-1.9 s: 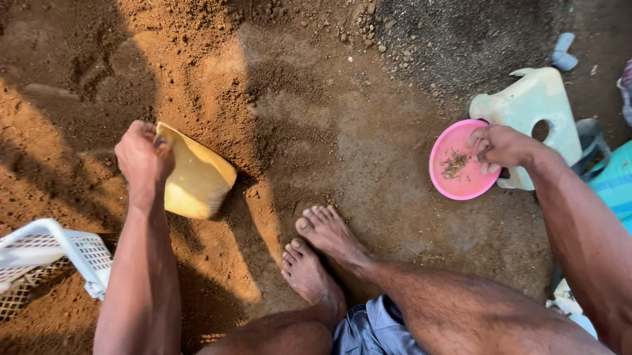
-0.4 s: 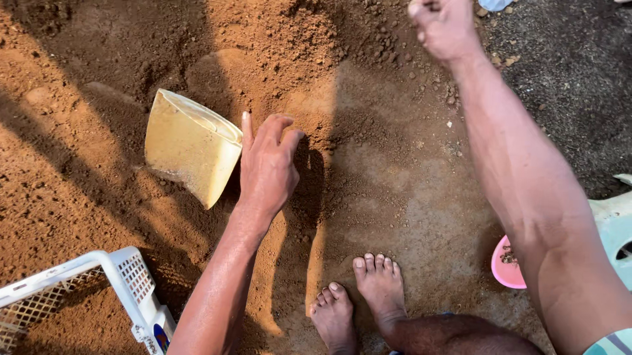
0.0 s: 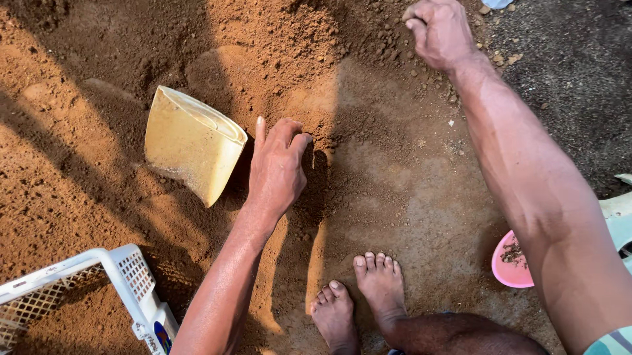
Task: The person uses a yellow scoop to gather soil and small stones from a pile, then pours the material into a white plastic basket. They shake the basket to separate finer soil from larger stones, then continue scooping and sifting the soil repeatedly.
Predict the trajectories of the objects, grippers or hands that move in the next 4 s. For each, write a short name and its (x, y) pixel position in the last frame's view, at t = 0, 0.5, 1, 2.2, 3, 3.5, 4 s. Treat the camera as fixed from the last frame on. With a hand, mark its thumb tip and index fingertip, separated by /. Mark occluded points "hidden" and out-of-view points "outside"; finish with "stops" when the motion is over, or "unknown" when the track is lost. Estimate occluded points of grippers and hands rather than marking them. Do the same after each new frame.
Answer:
yellow plastic scoop: (195, 144) (195, 144) (195, 144) (195, 144) (386, 75) outside outside
left hand: (289, 158)/(306, 138) (292, 155)/(307, 138) (290, 158)/(303, 143) (225, 125)/(259, 123) (305, 119)/(300, 121) (169, 19)/(165, 18) (140, 93)/(88, 73)
right hand: (417, 18)/(410, 27) (425, 32)/(409, 40) (374, 96)/(366, 97) (425, 173)/(426, 154) (414, 97)/(416, 30) (392, 8)/outside outside

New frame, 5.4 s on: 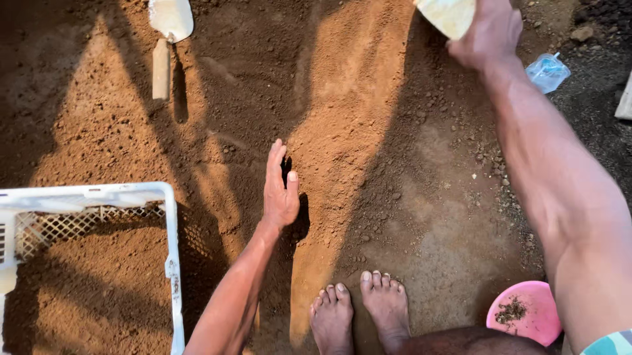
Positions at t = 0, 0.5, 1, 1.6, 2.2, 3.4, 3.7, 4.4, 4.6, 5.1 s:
yellow plastic scoop: (446, 14) (452, 165) (545, 225) (506, 227) stops
left hand: (291, 171)/(281, 144) (299, 169)/(293, 146) (330, 179)/(330, 154) (335, 187)/(336, 167) (336, 189)/(337, 168) (328, 183)/(330, 164) (327, 182)/(330, 163) (324, 182)/(325, 163) (328, 183)/(329, 165) (330, 186)/(330, 168)
right hand: (450, 30)/outside (462, 171)/(493, 123) (584, 222)/(589, 206) (402, 200)/(397, 197) (390, 195)/(391, 196) (402, 133)/(401, 136) (398, 126)/(401, 134) (421, 206)/(419, 209) (414, 208)/(412, 207) (407, 207)/(406, 206)

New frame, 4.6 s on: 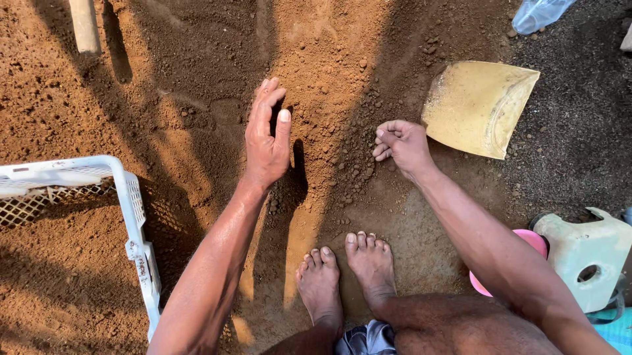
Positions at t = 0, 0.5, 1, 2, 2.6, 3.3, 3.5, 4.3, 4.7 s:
left hand: (286, 111)/(282, 90) (288, 115)/(285, 94) (288, 114)/(286, 94) (305, 120)/(304, 100) (339, 157)/(347, 144) (334, 152)/(325, 155) (303, 134)/(305, 124) (287, 140)/(284, 129) (289, 135)/(285, 134)
right hand: (379, 132)/(376, 131) (371, 132)/(369, 132) (370, 125)/(369, 127) (380, 157)/(378, 159) (481, 202)/(480, 202) (372, 157)/(376, 142) (376, 148)/(379, 148) (404, 132)/(401, 130) unknown

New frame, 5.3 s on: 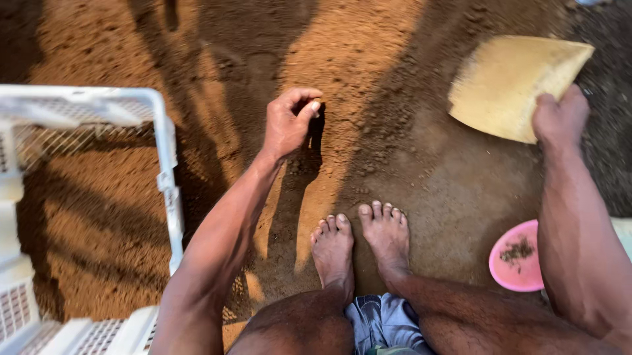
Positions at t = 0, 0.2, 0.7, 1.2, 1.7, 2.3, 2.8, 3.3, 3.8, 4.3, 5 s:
yellow plastic scoop: (513, 87) (489, 62) (444, 50) (432, 51) (560, 89) (390, 212) (19, 237) (66, 200) (221, 214) (185, 148) (353, 327)
left hand: (318, 105)/(320, 97) (344, 109)/(340, 108) (411, 142)/(402, 120) (282, 64)/(280, 89) (220, 44)/(211, 26) (404, 74)/(375, 33) outside outside (145, 103)/(107, 78) (248, 135)/(222, 84) (290, 193)/(271, 152)
right hand: (547, 100)/(550, 88) (505, 60)/(517, 42) (463, 37)/(452, 49) (428, 9)/(418, 16) (531, 57)/(541, 24) (433, 91)/(464, 32) outside (43, 185)/(28, 126) (378, 98)/(396, 56) (266, 117)/(273, 67) (398, 186)/(422, 146)

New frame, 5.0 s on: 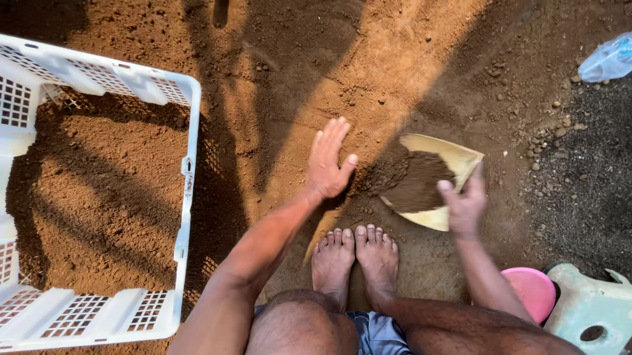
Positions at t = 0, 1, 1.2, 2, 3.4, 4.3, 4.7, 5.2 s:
yellow plastic scoop: (431, 181) (51, 170) outside (339, 199) hidden (178, 117) stops
left hand: (351, 154)/(344, 122) (174, 198)/(176, 177) (171, 214)/(176, 192) (305, 200)/(292, 169) (17, 262)/(4, 252) (90, 290)/(84, 290) (88, 290)/(85, 291) (150, 285)/(149, 283)
right hand: (441, 184)/(471, 157) (72, 160)/(28, 90) outside (342, 209)/(364, 186) unknown

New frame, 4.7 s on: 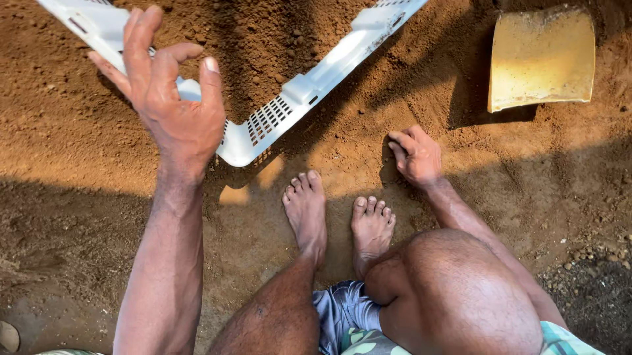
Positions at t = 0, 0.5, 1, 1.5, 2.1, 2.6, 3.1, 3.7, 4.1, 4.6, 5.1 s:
white plastic basket: (237, 47) (237, 47) (237, 47) (237, 47) (237, 47) (237, 47) (237, 47) (237, 47) (237, 47) (237, 47) outside
left hand: (211, 61)/(207, 58) (301, 149)/(297, 144) (310, 168)/(306, 159) (307, 164)/(302, 153) (311, 167)/(307, 156) (317, 165)/(314, 155) (380, 169)/(382, 159) (508, 305)/(520, 293) (484, 280)/(494, 267) (433, 142)/(442, 119) (157, 9)/outside
right hand: (394, 142)/(395, 137) (369, 106)/(370, 106) (318, 67)/(325, 63) (348, 79)/(347, 74) (331, 88)/(336, 83) (344, 87)/(345, 88) (449, 169)/(449, 171) (522, 352)/(523, 344) (510, 340)/(514, 342) (466, 137)/(479, 117) outside

